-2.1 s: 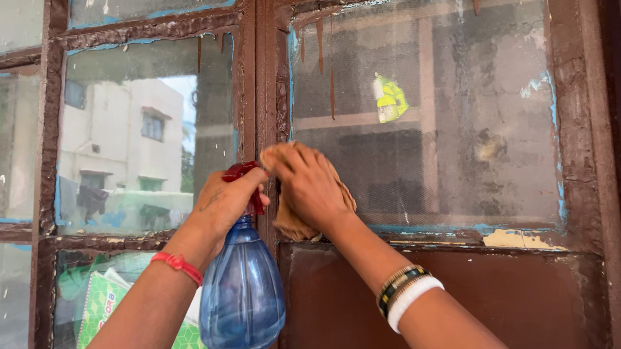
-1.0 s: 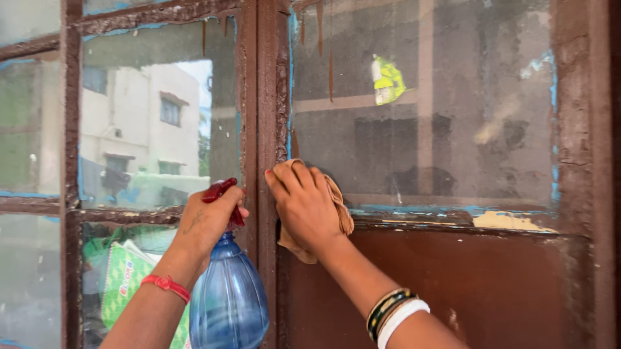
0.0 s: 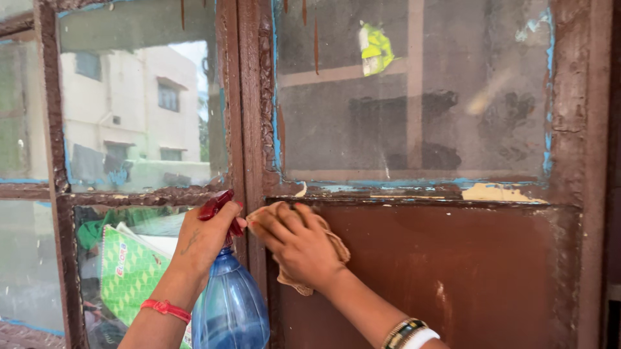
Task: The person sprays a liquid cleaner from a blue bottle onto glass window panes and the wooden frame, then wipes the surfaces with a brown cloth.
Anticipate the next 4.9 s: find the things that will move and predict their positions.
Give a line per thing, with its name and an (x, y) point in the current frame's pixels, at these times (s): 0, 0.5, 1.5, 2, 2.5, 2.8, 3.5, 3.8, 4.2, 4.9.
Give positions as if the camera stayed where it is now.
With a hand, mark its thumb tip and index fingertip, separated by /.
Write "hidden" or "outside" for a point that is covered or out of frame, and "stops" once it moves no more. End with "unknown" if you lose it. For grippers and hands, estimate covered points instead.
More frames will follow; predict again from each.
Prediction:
blue spray bottle: (229, 293) (278, 307) (336, 347) outside outside outside outside outside outside outside
brown cloth: (306, 248) (370, 259) (398, 268) (482, 299) (408, 297) (469, 320) (422, 337) outside (436, 345) (414, 327)
left hand: (234, 206)/(241, 215) (283, 214)/(287, 224) (339, 255)/(334, 260) (359, 270)/(353, 274) (361, 292)/(352, 294) (383, 295)/(375, 298) (377, 316)/(368, 307) (387, 322)/(379, 322) (377, 312)/(369, 309) (312, 303)/(307, 301)
right hand: (277, 250)/(253, 219) (351, 246)/(346, 211) (387, 258)/(379, 222) (478, 288)/(480, 248) (396, 291)/(392, 256) (466, 312)/(465, 272) (414, 336)/(405, 293) outside/(507, 306) (421, 344)/(418, 303) (413, 319)/(417, 279)

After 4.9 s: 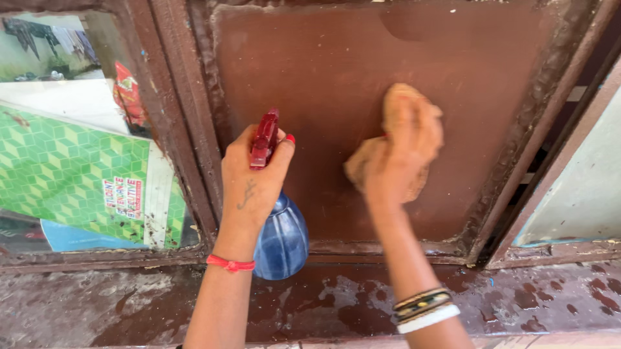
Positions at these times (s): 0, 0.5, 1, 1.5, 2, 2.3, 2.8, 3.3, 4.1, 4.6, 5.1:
blue spray bottle: (280, 228) (262, 223) (231, 221) (215, 230) (216, 232) (242, 236) (318, 236) (282, 240) (240, 259) (294, 261) (333, 259)
brown cloth: (393, 150) (380, 152) (287, 161) (315, 134) (268, 173) (299, 191) (409, 192) (382, 178) (288, 216) (332, 227) (434, 204)
left hand: (288, 139)/(279, 139) (268, 134)/(262, 138) (233, 134)/(229, 133) (220, 141)/(217, 141) (220, 145)/(217, 141) (250, 150)/(245, 151) (335, 157)/(326, 159) (291, 160)/(286, 161) (246, 178)/(243, 176) (304, 182)/(299, 180) (346, 177)/(338, 175)
right hand: (390, 144)/(403, 101) (379, 147)/(379, 104) (260, 170)/(253, 126) (307, 133)/(309, 86) (234, 180)/(234, 149) (269, 193)/(262, 160) (405, 191)/(410, 155) (373, 176)/(388, 138) (250, 233)/(245, 202) (320, 234)/(313, 204) (429, 195)/(433, 165)

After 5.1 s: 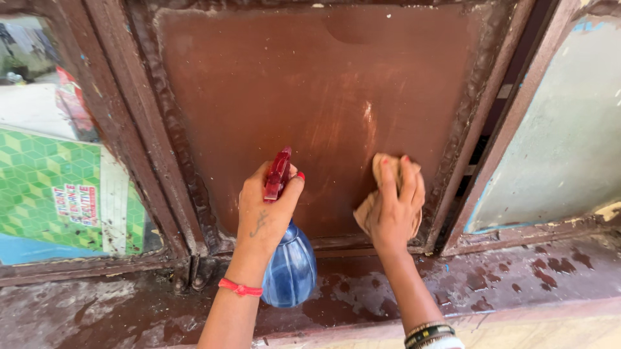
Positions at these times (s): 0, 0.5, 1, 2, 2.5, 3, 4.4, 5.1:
blue spray bottle: (288, 256) (288, 222) (255, 215) (193, 226) (148, 212) (133, 202) (52, 154) (12, 79)
brown cloth: (388, 199) (344, 178) (356, 118) (276, 170) (250, 121) (212, 94) (112, 53) outside
left hand: (299, 177)/(293, 175) (299, 138)/(290, 136) (266, 122)/(258, 121) (195, 127)/(191, 126) (144, 103)/(143, 100) (123, 93)/(123, 90) (29, 50)/(41, 53) outside
right hand: (384, 191)/(386, 162) (323, 176)/(310, 146) (349, 110)/(343, 71) (258, 179)/(229, 146) (228, 118)/(203, 84) (192, 87)/(155, 46) (73, 34)/outside outside

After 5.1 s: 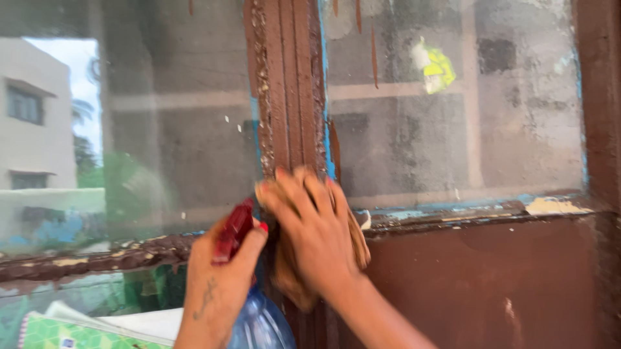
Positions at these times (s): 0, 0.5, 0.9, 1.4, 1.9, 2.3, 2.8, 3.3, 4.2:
blue spray bottle: (260, 318) (255, 302) (266, 278) (333, 282) (418, 261) (485, 244) (473, 224) (462, 203) (392, 205)
brown cloth: (310, 240) (315, 231) (310, 164) (401, 184) (482, 163) (538, 172) (548, 168) (546, 144) (467, 152)
left hand: (263, 225)/(259, 219) (262, 191)/(266, 188) (272, 169)/(277, 181) (343, 169)/(341, 179) (421, 148)/(415, 164) (508, 114)/(491, 153) (496, 109)/(480, 141) (490, 84)/(473, 116) (412, 85)/(400, 113)
right hand: (288, 221)/(265, 187) (287, 215)/(270, 175) (284, 145)/(268, 103) (378, 176)/(367, 129) (466, 140)/(473, 94) (516, 159)/(522, 111) (522, 155)/(524, 112) (532, 121)/(542, 79) (435, 141)/(424, 99)

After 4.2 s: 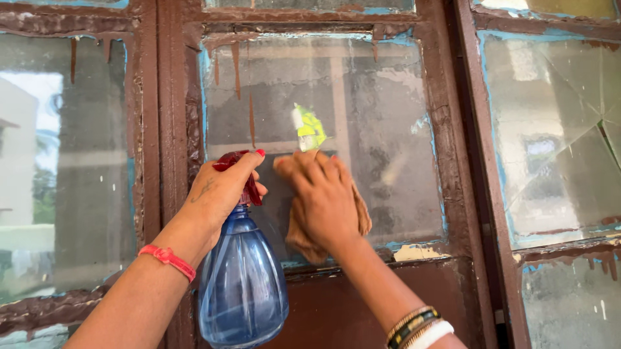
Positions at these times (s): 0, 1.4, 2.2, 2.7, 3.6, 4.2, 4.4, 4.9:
blue spray bottle: (242, 264) (96, 278) (120, 245) (169, 227) (209, 208) (210, 206) (213, 206) (222, 211)
brown cloth: (325, 208) (230, 165) (171, 152) (237, 139) (276, 126) (269, 138) (305, 112) (310, 179)
left hand: (258, 153)/(257, 176) (115, 160)/(124, 186) (130, 129)/(137, 152) (184, 122)/(187, 141) (204, 110)/(213, 130) (205, 111)/(214, 125) (205, 112)/(213, 126) (213, 116)/(220, 131)
right hand: (300, 198)/(282, 162) (203, 144)/(189, 113) (132, 130)/(115, 101) (216, 117)/(206, 86) (255, 101)/(250, 75) (247, 114)/(242, 86) (284, 88)/(282, 60) (284, 160)/(275, 125)

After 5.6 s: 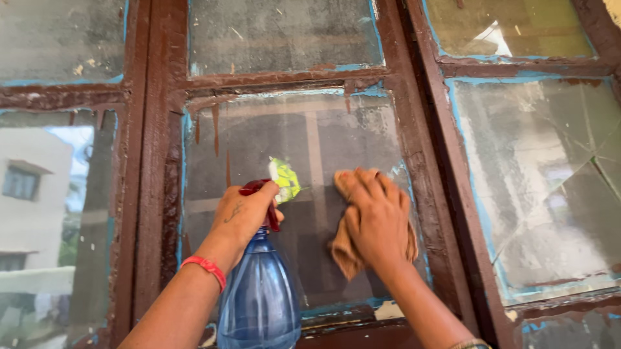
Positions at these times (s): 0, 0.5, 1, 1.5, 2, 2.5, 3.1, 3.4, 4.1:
blue spray bottle: (259, 281) (323, 281) (366, 297) (400, 296) (402, 284) (382, 284) (331, 265) (319, 251) (268, 247)
brown cloth: (372, 225) (390, 187) (419, 244) (475, 235) (458, 186) (439, 229) (396, 205) (379, 181) (337, 203)
left hand: (275, 186)/(276, 207) (332, 189)/(332, 206) (369, 199)/(372, 214) (400, 202)/(400, 219) (405, 194)/(408, 210) (385, 189)/(388, 206) (334, 175)/(336, 191) (322, 162)/(324, 181) (269, 154)/(274, 172)
right hand: (353, 207)/(347, 176) (368, 170)/(358, 143) (391, 223)/(374, 192) (445, 222)/(434, 184) (431, 164)/(422, 136) (406, 206)/(395, 174) (371, 185)/(366, 157) (350, 159)/(346, 132) (306, 183)/(296, 157)

